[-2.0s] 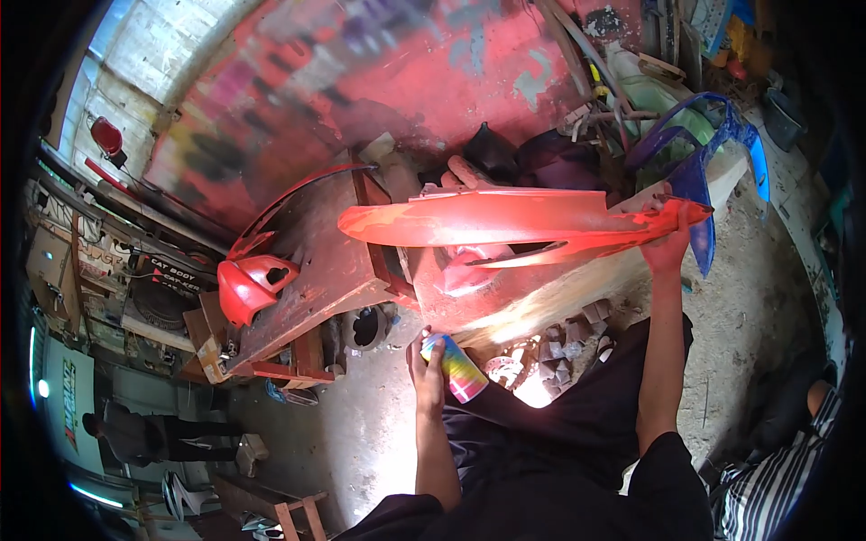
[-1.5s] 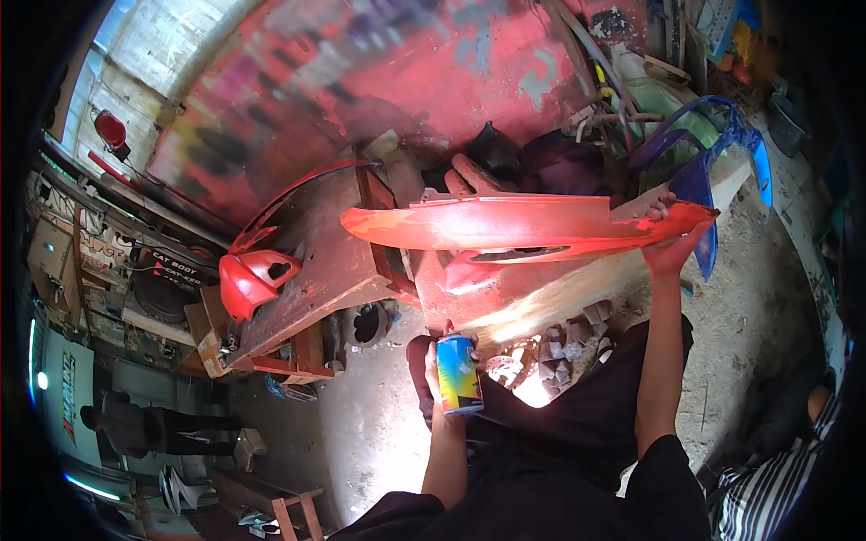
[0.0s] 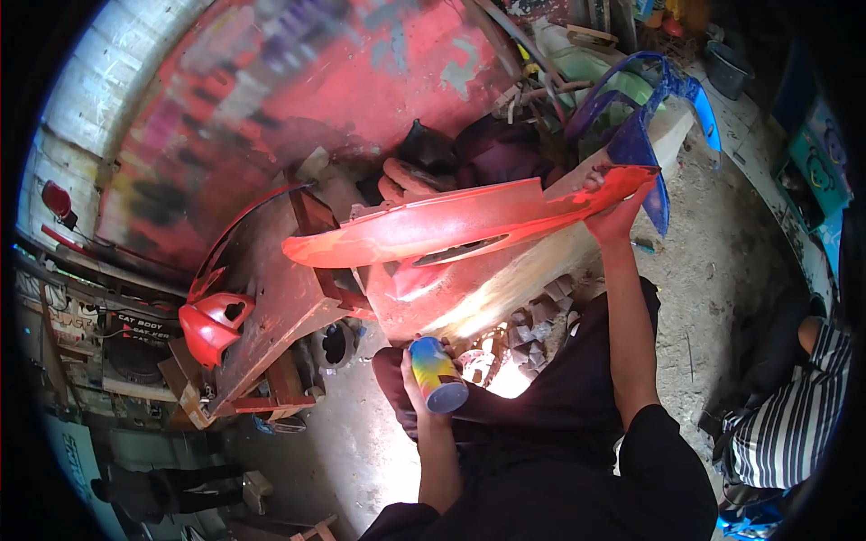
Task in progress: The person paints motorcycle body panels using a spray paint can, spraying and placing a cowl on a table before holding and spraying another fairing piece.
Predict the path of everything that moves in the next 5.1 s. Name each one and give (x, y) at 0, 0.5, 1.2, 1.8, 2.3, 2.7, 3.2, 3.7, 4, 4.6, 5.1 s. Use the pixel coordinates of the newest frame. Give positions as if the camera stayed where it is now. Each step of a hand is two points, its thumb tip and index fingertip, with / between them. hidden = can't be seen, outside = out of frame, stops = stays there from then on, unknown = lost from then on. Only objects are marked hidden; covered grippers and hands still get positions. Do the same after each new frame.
rainbow-labeled spray paint can: (437, 373) (371, 368) (450, 374) (486, 388) (451, 365) (429, 355) (437, 354) (410, 346) (436, 349) (402, 330) (431, 328)
left hand: (402, 354)/(426, 338) (337, 354)/(304, 346) (429, 364)/(385, 341) (488, 392)/(448, 351) (440, 351)/(407, 330) (405, 336)/(375, 323) (421, 333)/(389, 325) (382, 326)/(353, 320) (418, 338)/(378, 323) (369, 315)/(335, 313) (420, 314)/(381, 301)

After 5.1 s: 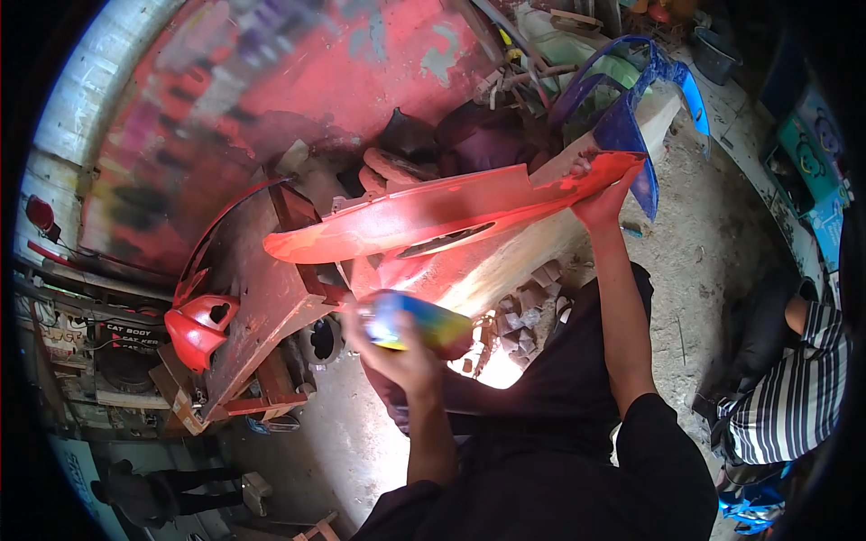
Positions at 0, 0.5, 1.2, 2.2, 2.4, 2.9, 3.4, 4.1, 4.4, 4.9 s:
rainbow-labeled spray paint can: (417, 325) (433, 331) (379, 323) (334, 315) (390, 316) (391, 317) (362, 331) (362, 357) (357, 362) (411, 364)
left hand: (405, 310)/(363, 299) (414, 317)/(372, 301) (340, 309)/(314, 305) (298, 302)/(275, 299) (366, 293)/(335, 277) (368, 293)/(337, 284) (324, 312)/(302, 303) (320, 348)/(310, 339) (312, 355)/(297, 352) (388, 348)/(357, 330)

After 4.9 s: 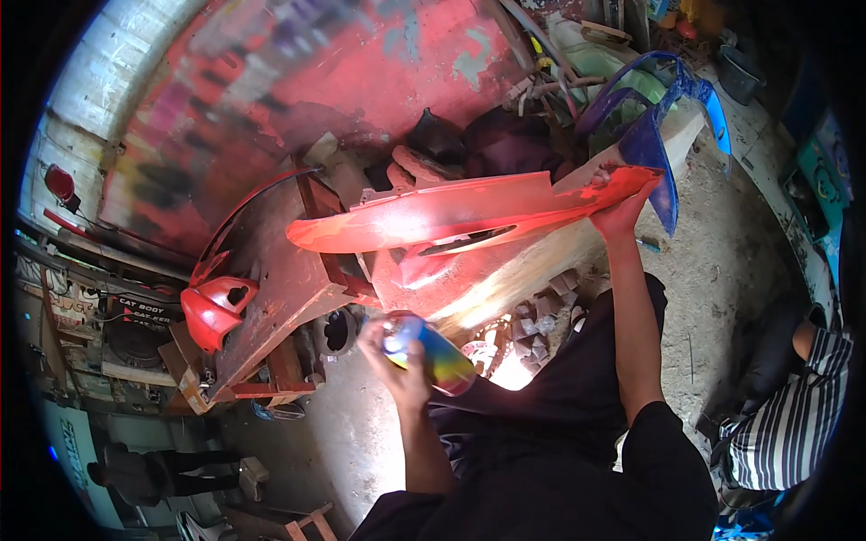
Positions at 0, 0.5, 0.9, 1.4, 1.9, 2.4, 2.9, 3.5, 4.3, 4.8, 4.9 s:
long red motorcycle side fairing: (477, 209) (477, 209) (474, 209) (473, 209) (474, 209) (472, 209) (474, 208) (471, 210) (460, 210) stops
rainbow-labeled spray paint can: (432, 354) (437, 352) (385, 341) (453, 354) (459, 350) (483, 355) (504, 356) (450, 347) (302, 328) (295, 326) (319, 317)
left hand: (410, 337)/(380, 318) (417, 333)/(384, 323) (346, 323)/(331, 312) (438, 335)/(414, 317) (440, 328)/(415, 309) (468, 333)/(444, 313) (479, 329)/(459, 311) (444, 333)/(415, 305) (267, 327)/(262, 325) (259, 318)/(249, 315) (285, 297)/(269, 291)

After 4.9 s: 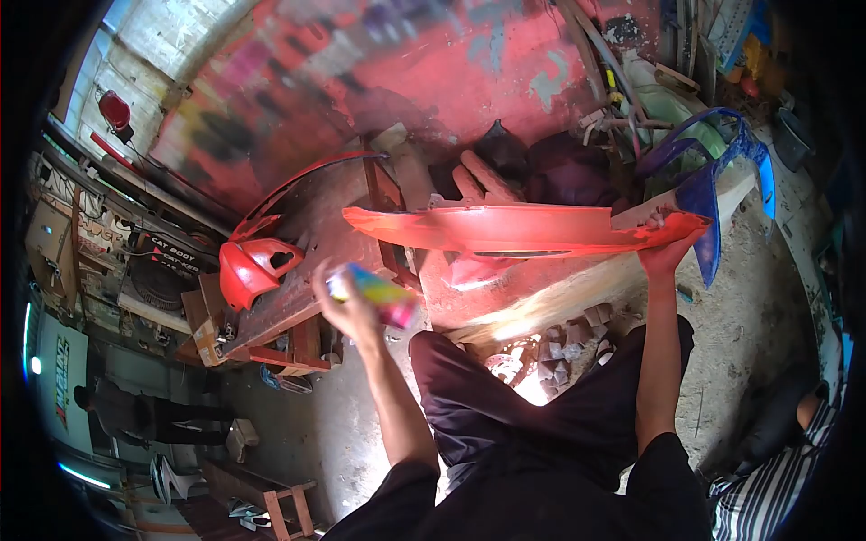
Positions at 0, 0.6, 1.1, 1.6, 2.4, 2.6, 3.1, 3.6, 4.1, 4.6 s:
rainbow-labeled spray paint can: (376, 296) (436, 306) (423, 317) (404, 308) (351, 296) (400, 288) (370, 288) (341, 269) (322, 250) (328, 261)
left hand: (347, 270)/(331, 260) (424, 262)/(411, 243) (408, 272)/(397, 255) (385, 269)/(373, 253) (334, 257)/(312, 249) (383, 250)/(373, 239) (354, 252)/(342, 242) (330, 237)/(321, 229) (320, 213)/(313, 208) (323, 227)/(319, 219)

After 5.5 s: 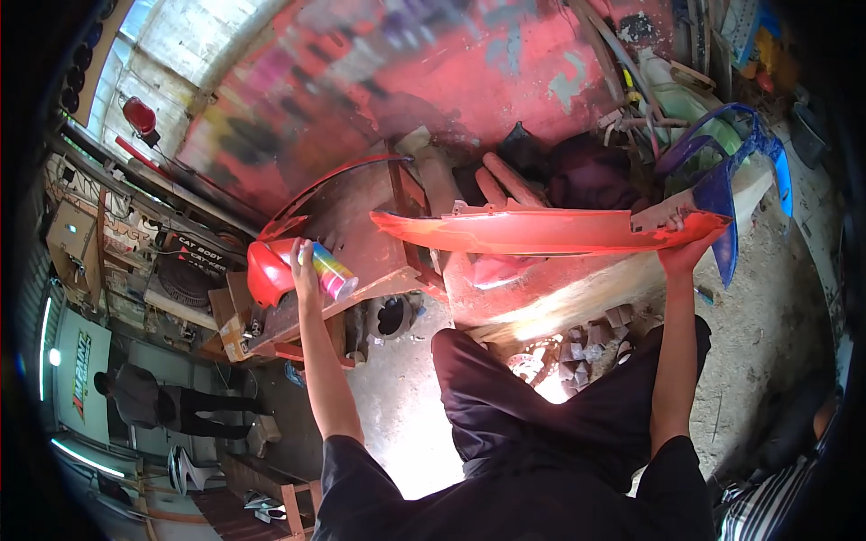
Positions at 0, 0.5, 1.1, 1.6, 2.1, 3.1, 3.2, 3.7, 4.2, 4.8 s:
long red motorcycle side fairing: (549, 231) (563, 232) (576, 227) (573, 226) (571, 214) (555, 207) stops
rainbow-labeled spray paint can: (327, 270) (419, 329) (481, 344) (529, 379) (500, 357) (488, 370) (496, 372) (476, 367) (397, 357) (424, 340)
left hand: (305, 243)/(296, 234) (396, 307)/(416, 295) (464, 324)/(489, 319) (524, 343)/(543, 349) (481, 330)/(510, 334) (461, 340)/(500, 331) (472, 344)/(504, 338) (459, 342)/(453, 321) (378, 335)/(344, 328) (409, 317)/(370, 309)

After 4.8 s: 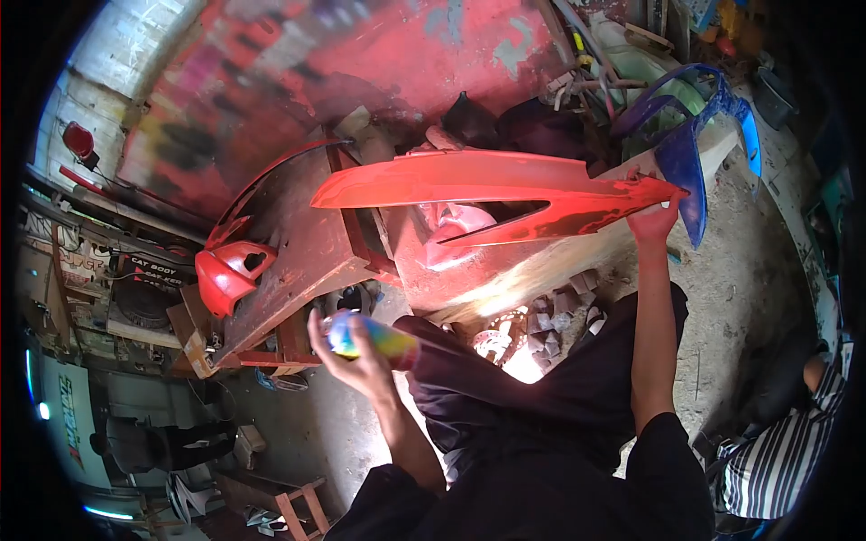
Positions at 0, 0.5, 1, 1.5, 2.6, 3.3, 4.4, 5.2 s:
rainbow-labeled spray paint can: (375, 341) (395, 344) (442, 342) (492, 335) (432, 318) (291, 309) (320, 292) (394, 267)
left hand: (354, 319)/(314, 314) (377, 325)/(343, 312) (431, 321)/(396, 305) (499, 322)/(465, 296) (419, 301)/(374, 284) (263, 291)/(250, 294) (293, 268)/(274, 266) (382, 241)/(335, 240)

